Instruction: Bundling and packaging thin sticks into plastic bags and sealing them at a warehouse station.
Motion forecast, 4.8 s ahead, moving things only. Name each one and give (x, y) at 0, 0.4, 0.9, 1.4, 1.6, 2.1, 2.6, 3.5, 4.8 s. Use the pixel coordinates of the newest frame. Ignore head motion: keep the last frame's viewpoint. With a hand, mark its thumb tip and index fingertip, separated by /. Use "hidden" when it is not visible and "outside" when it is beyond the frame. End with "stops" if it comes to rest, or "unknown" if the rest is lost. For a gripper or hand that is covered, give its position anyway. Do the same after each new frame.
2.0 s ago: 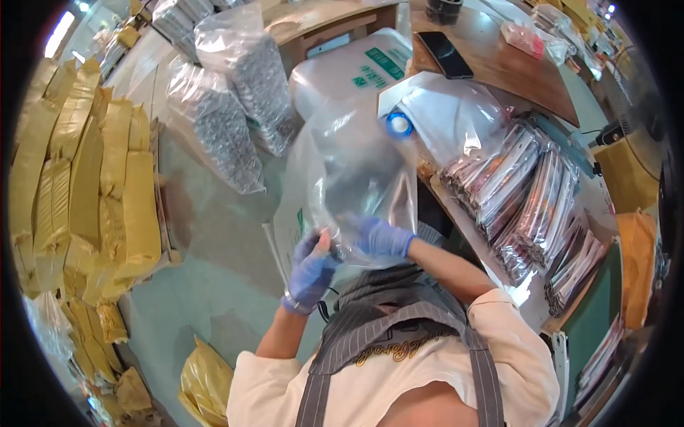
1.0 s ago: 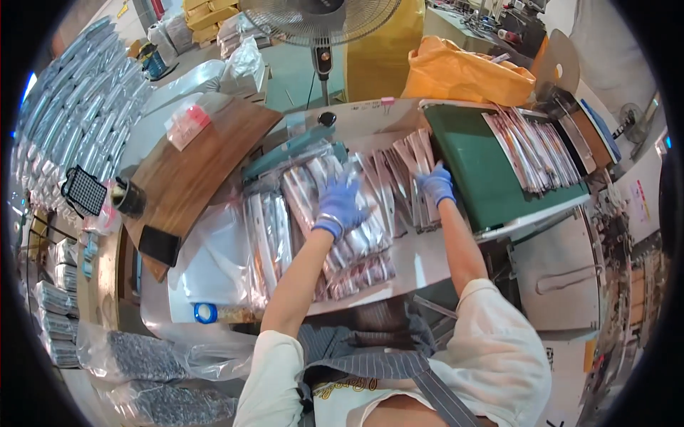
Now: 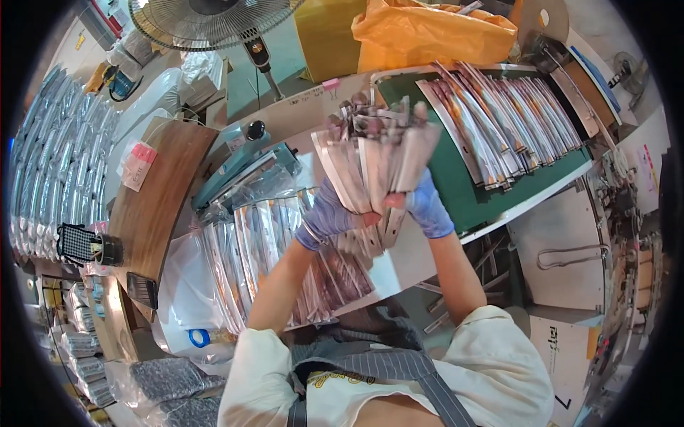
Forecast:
bundle of wrapped sticks: (374, 165) (369, 200) (360, 181) (422, 239) (402, 315) (300, 364) (290, 363) (298, 364) (297, 363)
small clear plastic bag: hidden hidden hidden hidden hidden (196, 287) (199, 292) (187, 299) (192, 316)
left hand: (372, 217)/(369, 179) (371, 192)/(368, 181) (368, 184)/(360, 169) (426, 270)/(417, 198) (393, 291)/(408, 251) (218, 300)/(217, 298) (221, 301)/(218, 298) (215, 300)/(221, 303) (257, 346)/(248, 333)
right hand: (388, 193)/(386, 156) (368, 179)/(379, 168) (376, 167)/(368, 158) (426, 278)/(434, 210) (405, 261)/(376, 226) (259, 308)/(257, 312) (246, 314)/(247, 315) (233, 315)/(242, 314) (247, 314)/(240, 298)

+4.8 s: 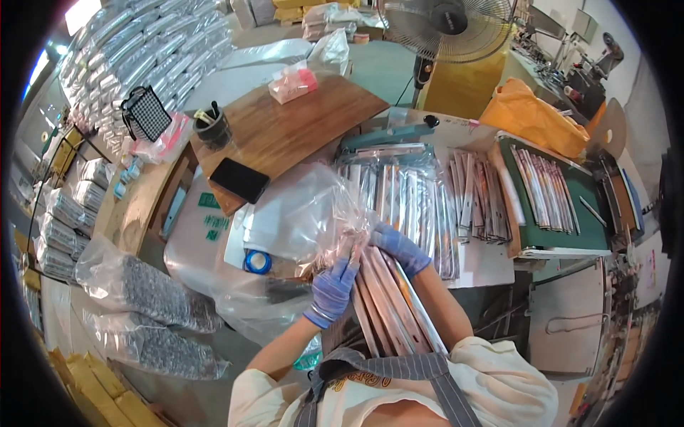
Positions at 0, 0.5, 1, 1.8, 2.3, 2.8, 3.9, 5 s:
large clear plastic sack: (262, 315) (262, 315) (262, 315) (262, 315) (262, 315) (262, 315) (262, 315) (245, 394)
bundle of wrapped sticks: (385, 294) (444, 302) (476, 312) (525, 229) (472, 232) (410, 208) (391, 217) (240, 362)
small clear plastic bag: (310, 213) (448, 219) (486, 300) (532, 220) (468, 217) (408, 200) (391, 207) (226, 360)
left hand: (352, 268)/(363, 247) (429, 267)/(439, 250) (462, 305)/(484, 289) (531, 186)/(529, 185) (475, 206)/(467, 199) (397, 166)/(393, 169) (391, 189)/(374, 182) (200, 373)/(186, 348)
right hand: (366, 234)/(357, 223) (466, 251)/(455, 237) (500, 307)/(491, 298) (539, 213)/(554, 199) (467, 116)/(471, 116) (432, 129)/(430, 129) (420, 198)/(428, 189) (267, 364)/(243, 340)

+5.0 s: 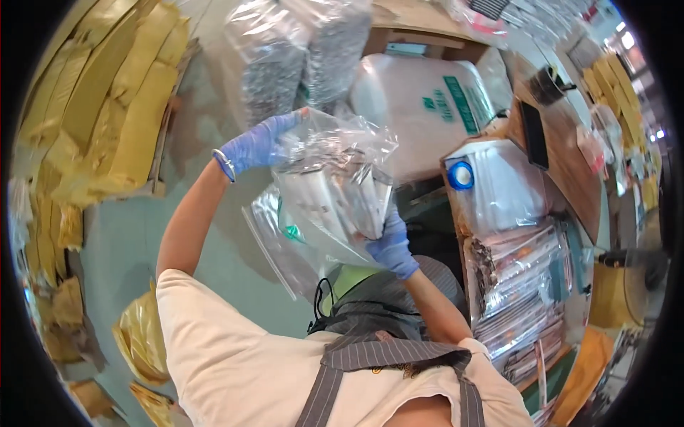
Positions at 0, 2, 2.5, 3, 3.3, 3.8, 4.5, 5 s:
large clear plastic sack: (310, 224) (428, 245) stops
bundle of wrapped sticks: hidden (550, 344) (550, 345) (569, 425) outside (555, 397) (545, 384) (540, 396)
small clear plastic bag: hidden hidden hidden hidden hidden (534, 214) (545, 236) (536, 302)
left hand: (294, 152)/(315, 122) (540, 330)/(538, 308) (546, 321)/(542, 313) (566, 374)/(550, 402) (535, 411)/(539, 393) (511, 240)/(513, 234) (520, 285)/(515, 282) (533, 277)/(528, 280)
right hand: (358, 231)/(378, 194) (529, 346)/(535, 348) (557, 332)/(548, 322) (532, 418)/(557, 420) (551, 405)/(563, 393) (542, 339)/(540, 327) (539, 325)/(534, 316) (541, 326)/(534, 320)

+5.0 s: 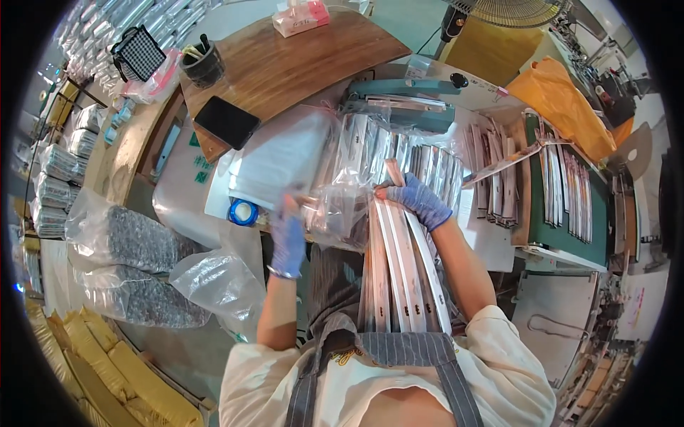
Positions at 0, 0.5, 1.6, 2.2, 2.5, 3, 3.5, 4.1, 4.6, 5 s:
bundle of wrapped sticks: (404, 267) (404, 290) (433, 281) (426, 284) (481, 271) (548, 235) (481, 212) (412, 168) (430, 203) (435, 224)
small clear plastic bag: (331, 203) (360, 167) (456, 213) (439, 262) (489, 271) (557, 229) (482, 195) (414, 159) (435, 191) (440, 214)
sealed pack of sticks: (440, 173) (440, 173) (440, 173) (440, 173) (440, 173) (440, 173) (440, 173) (440, 173) (439, 216) (437, 250)
single wrapped stick: (508, 162) (508, 162) (508, 162) (508, 162) (508, 162) (508, 162) (508, 162) (508, 162) (541, 115) (559, 303)
left hand: (307, 197)/(312, 200) (371, 208)/(398, 181) (431, 224)/(448, 228) (399, 280)/(409, 279) (465, 245)/(470, 234) (555, 170)/(556, 182) (485, 186)/(479, 174) (407, 138)/(403, 136) (420, 170)/(418, 168) (437, 191)/(421, 167)
right hand: (382, 192)/(380, 191) (379, 217)/(371, 205) (471, 262)/(478, 238) (438, 318)/(450, 297) (504, 294)/(515, 276) (578, 234)/(591, 229) (501, 93)/(504, 93) (450, 89)/(448, 85) (493, 132)/(499, 132) (567, 300)/(569, 301)

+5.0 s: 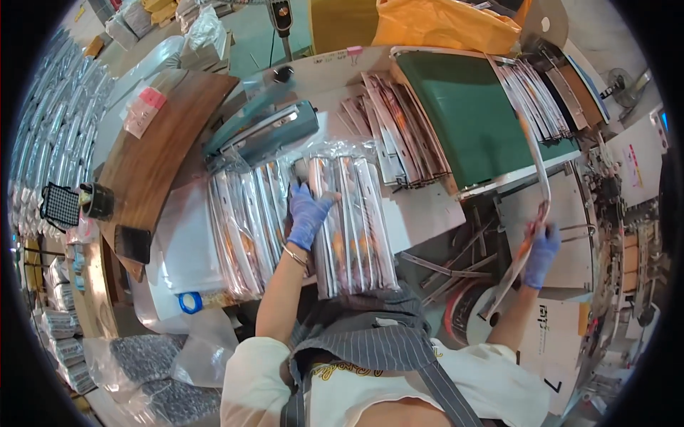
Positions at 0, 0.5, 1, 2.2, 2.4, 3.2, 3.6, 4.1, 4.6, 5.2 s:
large clear plastic sack: (203, 350) (203, 350) (229, 379) (219, 421) outside stops
bundle of wrapped sticks: (351, 226) (370, 261) (134, 334) hidden hidden hidden hidden hidden hidden hidden
small clear plastic bag: (348, 216) (368, 254) (128, 331) hidden hidden hidden hidden hidden hidden hidden
sealed pack of sticks: (351, 273) (363, 307) (112, 337) hidden hidden hidden hidden hidden hidden hidden
bundle of wrapped sticks: (395, 130) (395, 130) (395, 130) (395, 130) (395, 130) (350, 177) (357, 154) (360, 290) (337, 317) (331, 321)
small clear plastic bag: hidden hidden hidden hidden hidden hidden hidden hidden (194, 255) (197, 275)
left hand: (334, 196)/(309, 181) (359, 278)/(342, 264) (189, 352)/(185, 349) outside (224, 373)/(196, 358) (344, 155)/(345, 153) (345, 206)/(303, 128) (343, 252)/(357, 232) (212, 258)/(211, 260) (223, 284)/(232, 285)
right hand: (539, 222)/(542, 222) (396, 273)/(385, 258) (181, 350)/(142, 306) (251, 390)/(250, 385) (270, 219)/(275, 197) (348, 150)/(337, 157) (371, 194)/(368, 110) (334, 235)/(317, 219) (296, 258)/(293, 261) (272, 263)/(276, 267)

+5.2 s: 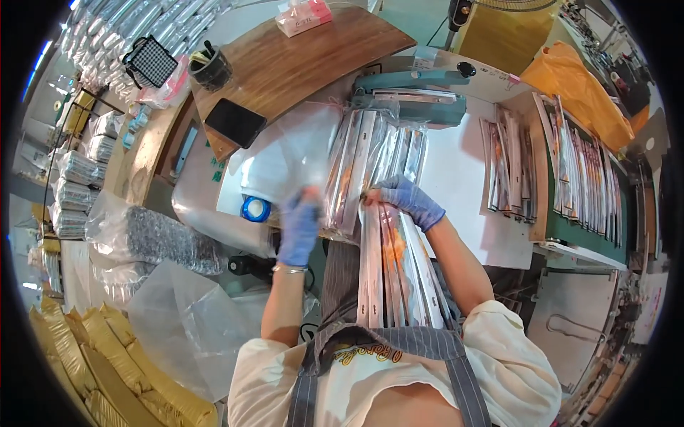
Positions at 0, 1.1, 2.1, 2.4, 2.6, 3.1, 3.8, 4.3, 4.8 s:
bundle of wrapped sticks: (398, 267) (444, 289) (438, 235) (448, 231) (450, 230) (445, 229) (436, 225) (505, 228) (486, 184)
small clear plastic bag: (297, 165) (406, 164) (439, 169) (450, 171) (450, 170) (446, 169) (441, 193) (503, 216) (481, 163)
small handful of wrapped sticks: hidden (596, 186) (596, 186) (579, 176) (568, 163) (556, 168) hidden hidden hidden
left hand: (317, 187)/(324, 193) (407, 179)/(413, 156) (403, 238)/(429, 221) (412, 238)/(436, 223) (435, 236)/(441, 225) (443, 230)/(442, 221) (402, 217)/(404, 211) (461, 173)/(466, 170) (484, 183)/(476, 151)
right hand: (374, 192)/(371, 199) (465, 220)/(455, 222) (524, 200)/(526, 199) (584, 165)/(596, 173) (572, 160)/(583, 163) (535, 223)/(539, 214) (451, 210)/(456, 209) (549, 229)/(556, 224) (499, 107)/(503, 106)

